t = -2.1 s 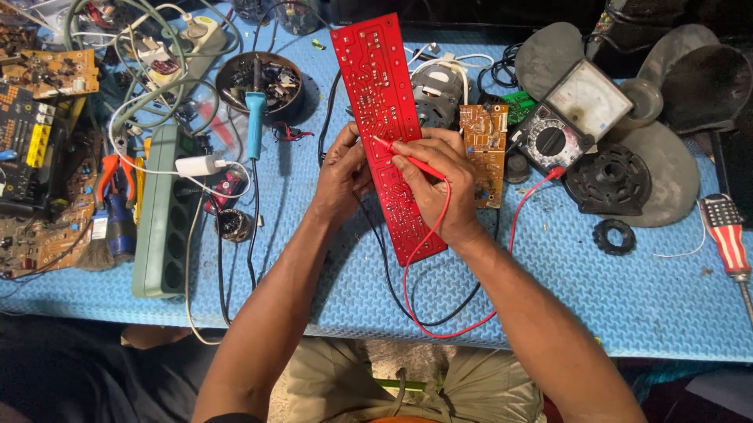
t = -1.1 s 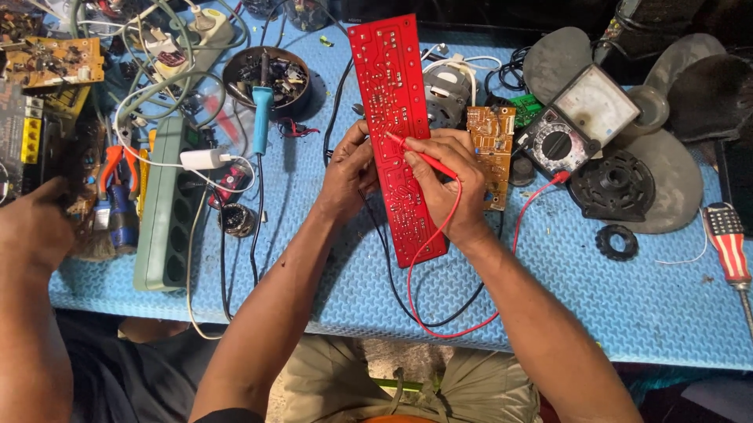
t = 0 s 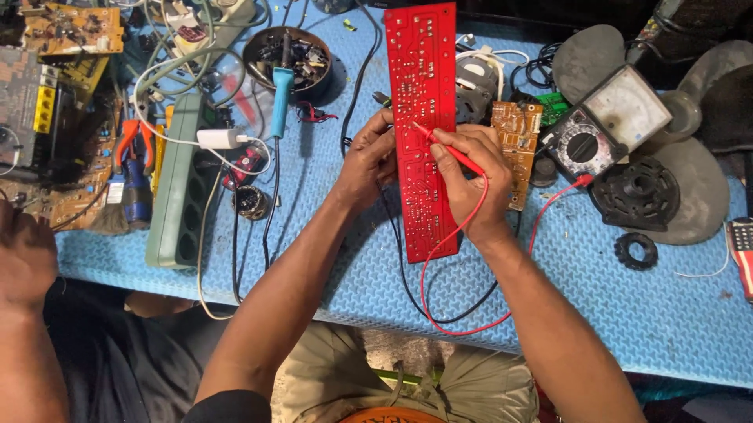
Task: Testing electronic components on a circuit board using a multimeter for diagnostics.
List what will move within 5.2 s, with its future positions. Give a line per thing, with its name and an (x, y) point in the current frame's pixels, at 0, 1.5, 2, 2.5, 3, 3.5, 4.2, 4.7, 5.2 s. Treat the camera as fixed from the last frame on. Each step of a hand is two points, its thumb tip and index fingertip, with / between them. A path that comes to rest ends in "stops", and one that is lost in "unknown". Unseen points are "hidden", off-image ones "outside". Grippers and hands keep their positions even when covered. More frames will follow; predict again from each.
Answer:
long red circuit board: (425, 133) (425, 135) (422, 138) (416, 153) stops
left hand: (400, 129)/(407, 125) (403, 132)/(409, 128) (398, 126)/(405, 131) (399, 125)/(410, 127) (397, 125)/(410, 126) (399, 128)/(408, 132) (404, 133)/(385, 156) stops

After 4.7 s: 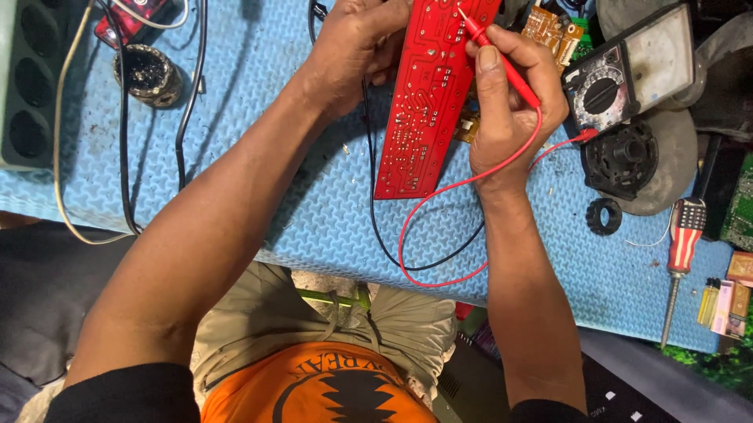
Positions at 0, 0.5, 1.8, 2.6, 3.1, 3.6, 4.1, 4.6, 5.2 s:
red multimeter test probe: (502, 61) (502, 64) (490, 60) (487, 64) (491, 65) (483, 59) (484, 59) (479, 56) (496, 49)
left hand: (424, 11)/(388, 45) (422, 5)/(391, 44) (426, 7)/(411, 27) (428, 4)/(416, 22) (429, 3)/(423, 22) (429, 9)/(428, 22) (431, 4)/(432, 22) outside/(435, 14) (433, 2)/(436, 17)
right hand: (490, 52)/(491, 33) (490, 55)/(490, 37) (475, 51)/(479, 31) (472, 57)/(473, 37) (474, 57)/(477, 36) (468, 54)/(473, 33) (468, 53)/(473, 32) (461, 54)/(468, 32) (482, 45)/(488, 23)

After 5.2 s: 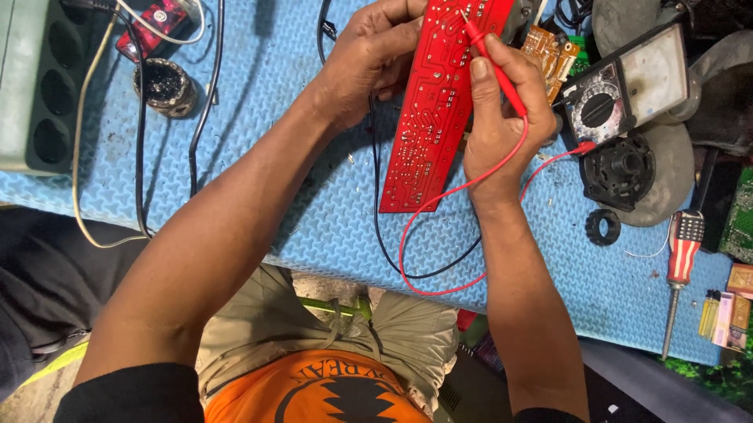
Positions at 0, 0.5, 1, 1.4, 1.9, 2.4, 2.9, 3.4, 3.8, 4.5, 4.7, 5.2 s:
red multimeter test probe: (495, 67) (492, 67) (495, 70) (486, 75) (489, 72) (489, 73) (491, 71) (489, 68) (484, 66) (485, 64) (480, 68) (487, 69)
right hand: (482, 63)/(488, 43) (478, 64)/(484, 43) (482, 62)/(485, 43) (472, 69)/(475, 50) (479, 67)/(481, 50) (475, 68)/(479, 48) (478, 63)/(482, 42) (474, 64)/(481, 41) (470, 61)/(477, 35) (471, 58)/(478, 32) (465, 62)/(472, 37) (469, 61)/(478, 36)

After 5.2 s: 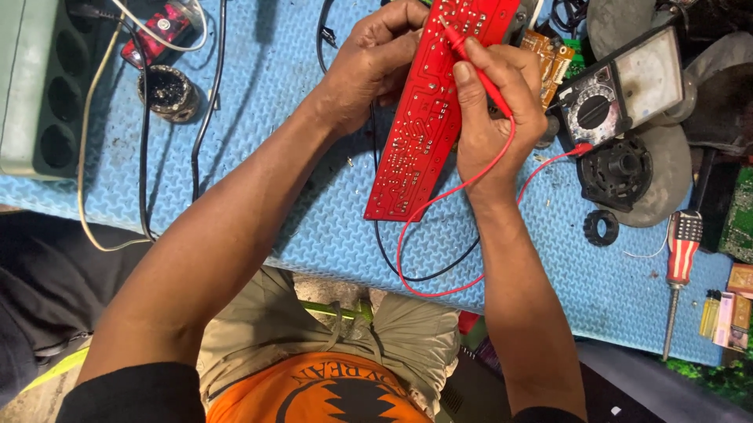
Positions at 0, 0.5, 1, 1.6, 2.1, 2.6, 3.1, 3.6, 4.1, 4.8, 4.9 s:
long red circuit board: (438, 83) (438, 84) (439, 84) (437, 85) (439, 86) (439, 86) (438, 86) (446, 72) (451, 69) (450, 82) (449, 81)
red multimeter test probe: (480, 73) (480, 72) (487, 68) (485, 65) (486, 64) (485, 71) (495, 68) (533, 69) (523, 79) (519, 89) (517, 88)
left hand: (430, 31)/(432, 42) (430, 33)/(431, 44) (430, 38)/(432, 43) (431, 36)/(432, 43) (431, 35)/(431, 43) (429, 38)/(434, 45) (428, 32)/(430, 44) (432, 34)/(430, 45) (426, 41)/(432, 47) (431, 52)/(430, 55) (429, 51)/(432, 54)
right hand: (463, 66)/(471, 42) (465, 66)/(472, 46) (473, 63)/(478, 39) (471, 62)/(477, 37) (472, 62)/(478, 39) (470, 65)/(474, 43) (481, 63)/(486, 44) (494, 68)/(535, 34) (486, 71)/(514, 48) (486, 82)/(505, 70) (485, 82)/(504, 70)

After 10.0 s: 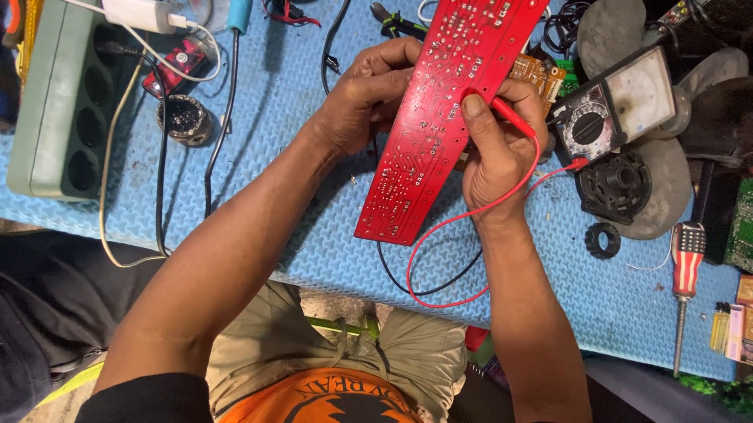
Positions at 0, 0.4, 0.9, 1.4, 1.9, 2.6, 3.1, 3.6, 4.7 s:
long red circuit board: (440, 103) (459, 103) (512, 84) (467, 75) (415, 70) (412, 80) (419, 96) (431, 104) (419, 100)
red multimeter test probe: (504, 109) (521, 109) (570, 115) (499, 128) (447, 142) (493, 102) (547, 90) (560, 87) (536, 83)
left hand: (422, 75)/(424, 80) (422, 59)/(428, 75) (421, 51)/(417, 23) (460, 120)/(453, 4) (431, 76)/outside (414, 75)/(479, 23) (418, 79)/(479, 62) (431, 70)/(485, 79) (415, 34)/(474, 57)
right hand: (475, 103)/(487, 95) (491, 100)/(504, 92) (540, 98)/(559, 95) (460, 123)/(501, 87) (419, 158)/(441, 113) (481, 114)/(495, 74) (550, 90)/(541, 71) (576, 85)/(545, 76) (538, 75)/(527, 62)

